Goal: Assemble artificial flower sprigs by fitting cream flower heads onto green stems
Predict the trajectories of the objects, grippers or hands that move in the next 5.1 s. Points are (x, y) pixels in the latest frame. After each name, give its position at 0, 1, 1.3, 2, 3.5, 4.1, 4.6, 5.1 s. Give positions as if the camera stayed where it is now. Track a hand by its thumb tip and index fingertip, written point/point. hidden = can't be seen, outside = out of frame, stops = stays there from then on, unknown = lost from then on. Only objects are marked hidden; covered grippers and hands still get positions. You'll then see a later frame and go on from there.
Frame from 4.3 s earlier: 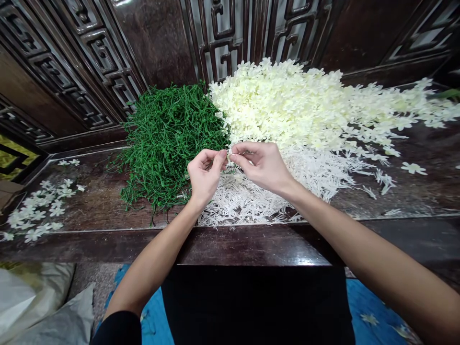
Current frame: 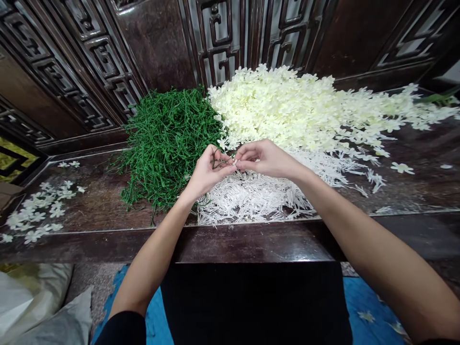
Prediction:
green plastic stem: (216, 157) (206, 154) (206, 154) (209, 156) (208, 154) (211, 156) (204, 152) (205, 152)
cream flower head: (223, 144) (211, 139) (212, 140) (217, 142) (213, 141) (216, 143) (207, 138) (210, 137)
cream flower head: (234, 165) (227, 160) (228, 160) (231, 162) (229, 157) (230, 157) (228, 155) (231, 153)
left hand: (238, 169)/(217, 160) (227, 161)/(208, 157) (228, 161)/(208, 159) (234, 163)/(212, 159) (232, 157)/(210, 159) (234, 157)/(212, 163) (230, 155)/(205, 157) (231, 157)/(205, 156)
right hand: (234, 168)/(234, 166) (242, 176)/(240, 180) (238, 169)/(237, 172) (233, 164)/(232, 170) (231, 160)/(229, 160) (231, 158)/(228, 164) (225, 167)/(223, 143) (227, 159)/(230, 157)

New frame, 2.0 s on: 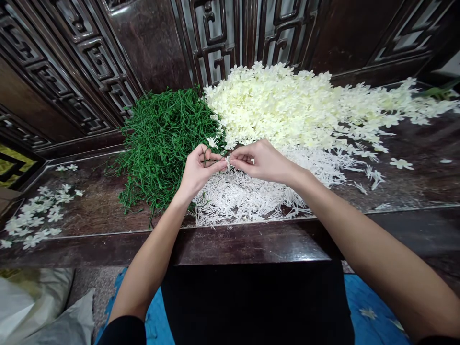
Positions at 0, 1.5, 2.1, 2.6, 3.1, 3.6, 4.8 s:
green plastic stem: (206, 156) (204, 154) (207, 157) (200, 153) (200, 153) (203, 154) (225, 156)
cream flower head: (213, 142) (208, 141) (212, 143) (202, 139) (205, 137) (210, 140) (220, 142)
left hand: (230, 163)/(208, 160) (228, 158)/(206, 160) (230, 157)/(208, 163) (226, 155)/(201, 158) (227, 157)/(202, 157) (227, 161)/(202, 160) (226, 159)/(224, 157)
right hand: (229, 164)/(229, 170) (227, 160)/(225, 160) (228, 158)/(225, 164) (222, 168)/(219, 143) (223, 159)/(226, 157) (220, 165)/(221, 157) (226, 158)/(229, 158)

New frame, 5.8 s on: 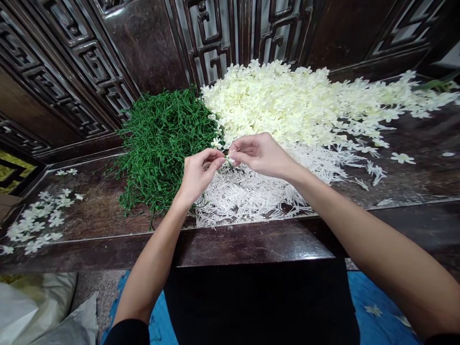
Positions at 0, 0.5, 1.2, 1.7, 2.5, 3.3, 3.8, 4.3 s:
green plastic stem: (225, 157) (224, 153) (222, 153) (223, 153) (219, 153) (219, 155) (220, 156) (219, 150)
cream flower head: (216, 144) (215, 143) (209, 139) (207, 138) (203, 138) (202, 139) (201, 137) (201, 133)
left hand: (225, 160)/(225, 161) (229, 158)/(222, 154) (225, 153)/(224, 160) (226, 150)/(223, 161) (222, 152)/(218, 161) (222, 152)/(217, 162) (224, 154)/(220, 163) (221, 150)/(221, 154)
right hand: (227, 158)/(228, 161) (225, 158)/(226, 160) (225, 158)/(226, 161) (226, 157)/(226, 159) (222, 157)/(220, 156) (225, 157)/(225, 169) (228, 159)/(223, 170) (224, 155)/(221, 159)

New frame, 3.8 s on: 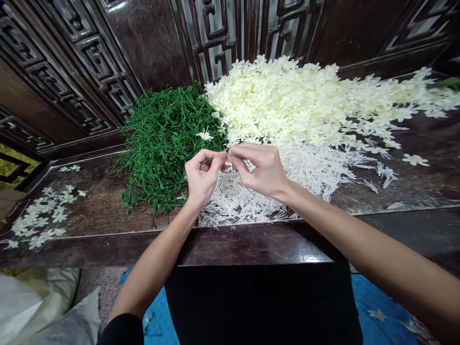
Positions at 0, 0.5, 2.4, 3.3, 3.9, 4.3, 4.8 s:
cream flower head: hidden hidden hidden hidden (234, 151) (227, 153) (218, 150)
left hand: (229, 152)/(224, 161) (225, 148)/(225, 152) (73, 193)/(67, 183) (214, 147)/(208, 148) (212, 141)/(216, 152) (233, 161)/(226, 151) (220, 151)/(215, 147)
right hand: (233, 158)/(227, 169) (228, 154)/(225, 158) (227, 169)/(226, 173) (228, 158)/(232, 172) (233, 155)/(234, 148) (224, 161)/(230, 153) (239, 184)/(232, 183)

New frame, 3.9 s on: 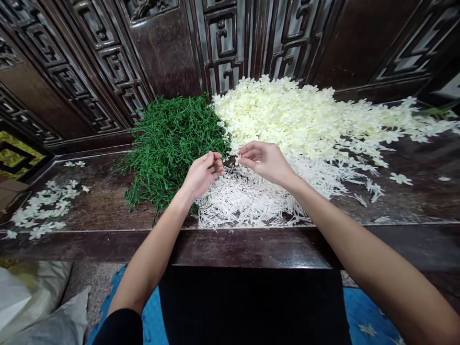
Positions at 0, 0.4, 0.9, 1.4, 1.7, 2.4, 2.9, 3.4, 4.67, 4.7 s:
cream flower head: (237, 158) (232, 160) (223, 157) (229, 162) (232, 164) (234, 165) (235, 169) (236, 167) (244, 153) (244, 154)
left hand: (218, 148)/(220, 158) (236, 168)/(230, 158) (224, 158)/(220, 153) (231, 165)/(227, 160) (234, 167)/(230, 161) (234, 167)/(232, 162) (237, 170)/(235, 165) (235, 169)/(231, 164) (227, 162)/(232, 159) (227, 162)/(232, 160)
right hand: (236, 162)/(237, 156) (228, 167)/(233, 160) (240, 190)/(234, 189) (242, 179)/(242, 180) (238, 182)/(244, 182) (236, 170)/(235, 170) (237, 170)/(235, 176) (234, 178)/(234, 167) (237, 159)/(241, 161) (236, 159)/(241, 161)

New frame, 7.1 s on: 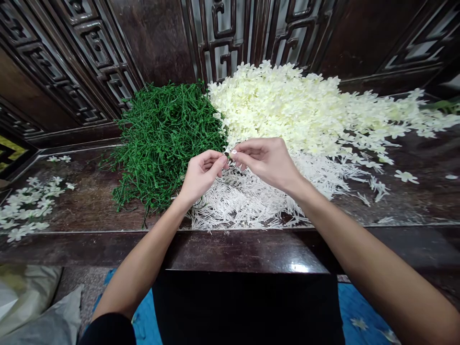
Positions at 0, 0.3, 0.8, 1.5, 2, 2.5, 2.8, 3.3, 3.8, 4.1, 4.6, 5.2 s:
green plastic stem: (227, 156) (227, 159) (227, 157) (226, 157) (226, 154) (205, 149) (201, 148) (212, 156) (207, 154) (202, 154) hidden hidden
cream flower head: (233, 152) (234, 155) (232, 156) (232, 156) (230, 151) (207, 137) (199, 134) (209, 141) (207, 142) (201, 141) (212, 148) (214, 147)
cream flower head: hidden hidden hidden hidden hidden hidden hidden (226, 163) (225, 154) (220, 152) (227, 160) (230, 161)
left hand: (229, 159)/(227, 163) (227, 158)/(226, 163) (223, 160)/(227, 162) (222, 162)/(226, 164) (223, 157)/(225, 160) (215, 150)/(204, 141) (225, 165)/(223, 167) (226, 165)/(227, 159) (224, 157)/(224, 160) (221, 153)/(221, 154) (229, 162)/(227, 159) (232, 164)/(230, 160)
right hand: (229, 156)/(228, 159) (233, 159)/(230, 166) (232, 159)/(230, 170) (230, 164)/(230, 172) (226, 154)/(228, 157) (240, 170)/(239, 173) (246, 161)/(241, 161) (237, 160)/(233, 162) (236, 155)/(233, 152) (239, 183)/(236, 180) (235, 164)/(238, 160) (234, 163)/(240, 166)

